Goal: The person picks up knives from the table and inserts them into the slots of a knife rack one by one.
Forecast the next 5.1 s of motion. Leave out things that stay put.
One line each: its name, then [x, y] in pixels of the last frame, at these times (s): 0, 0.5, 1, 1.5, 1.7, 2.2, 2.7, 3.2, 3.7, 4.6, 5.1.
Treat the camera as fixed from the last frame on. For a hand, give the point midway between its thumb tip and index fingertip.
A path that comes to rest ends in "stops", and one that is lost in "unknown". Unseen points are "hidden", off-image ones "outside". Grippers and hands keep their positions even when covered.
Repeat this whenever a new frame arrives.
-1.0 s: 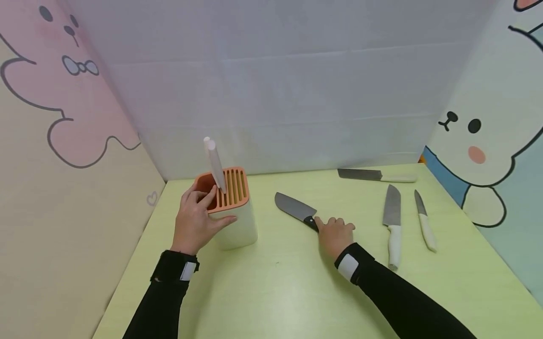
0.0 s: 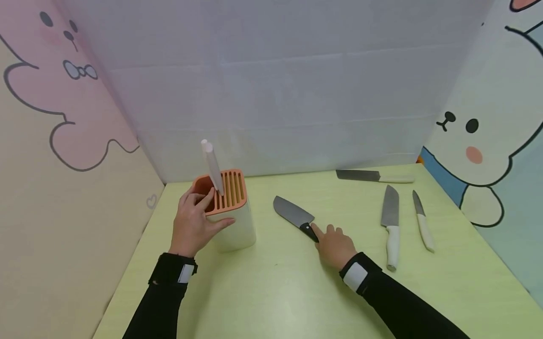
black-handled kitchen knife: [301, 220] [301, 220] [298, 220] [295, 213] [295, 212] [297, 208] [297, 206] [295, 206] [299, 201] [325, 185] [330, 178]
right hand: [313, 236] [318, 240] [310, 237] [307, 226] [310, 224] [313, 217] [314, 213] [308, 215] [314, 206] [354, 183] [360, 175]

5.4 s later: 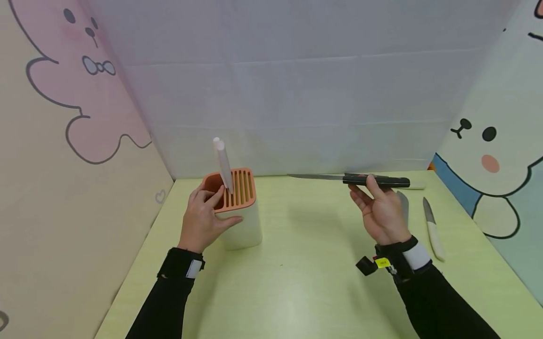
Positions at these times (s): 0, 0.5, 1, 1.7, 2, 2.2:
black-handled kitchen knife: [343, 178] [339, 168] [325, 149] [278, 143] [260, 143] [248, 145]
right hand: [367, 177] [363, 171] [347, 142] [282, 111] [258, 113] [244, 115]

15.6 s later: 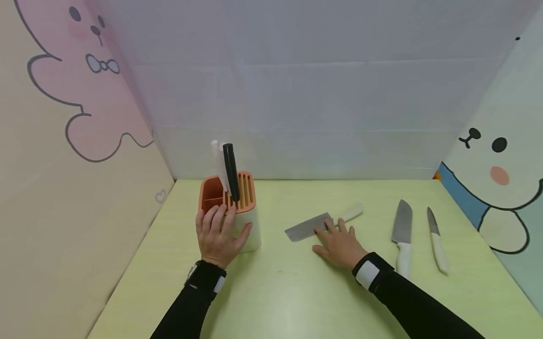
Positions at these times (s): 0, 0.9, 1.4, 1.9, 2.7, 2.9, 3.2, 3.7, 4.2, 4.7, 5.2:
white-handled rectangular cleaver: [326, 221] [326, 221] [326, 222] [328, 223] [337, 222] [337, 221] [337, 219] [334, 218] [333, 219] [334, 201] [315, 175]
right hand: [314, 237] [347, 209] [347, 207] [344, 216] [352, 208] [351, 208] [353, 203] [350, 205] [346, 206] [348, 188] [324, 152]

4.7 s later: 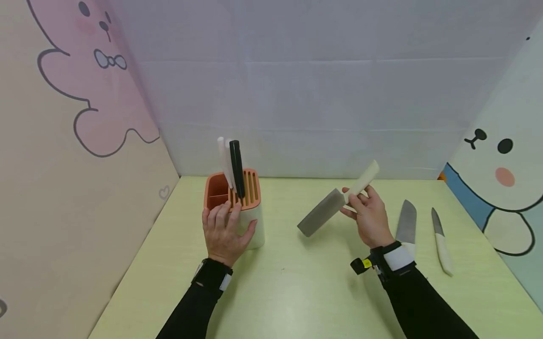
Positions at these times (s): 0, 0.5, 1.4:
white-handled rectangular cleaver: [338, 200] [320, 174] [293, 155]
right hand: [352, 187] [329, 151] [298, 134]

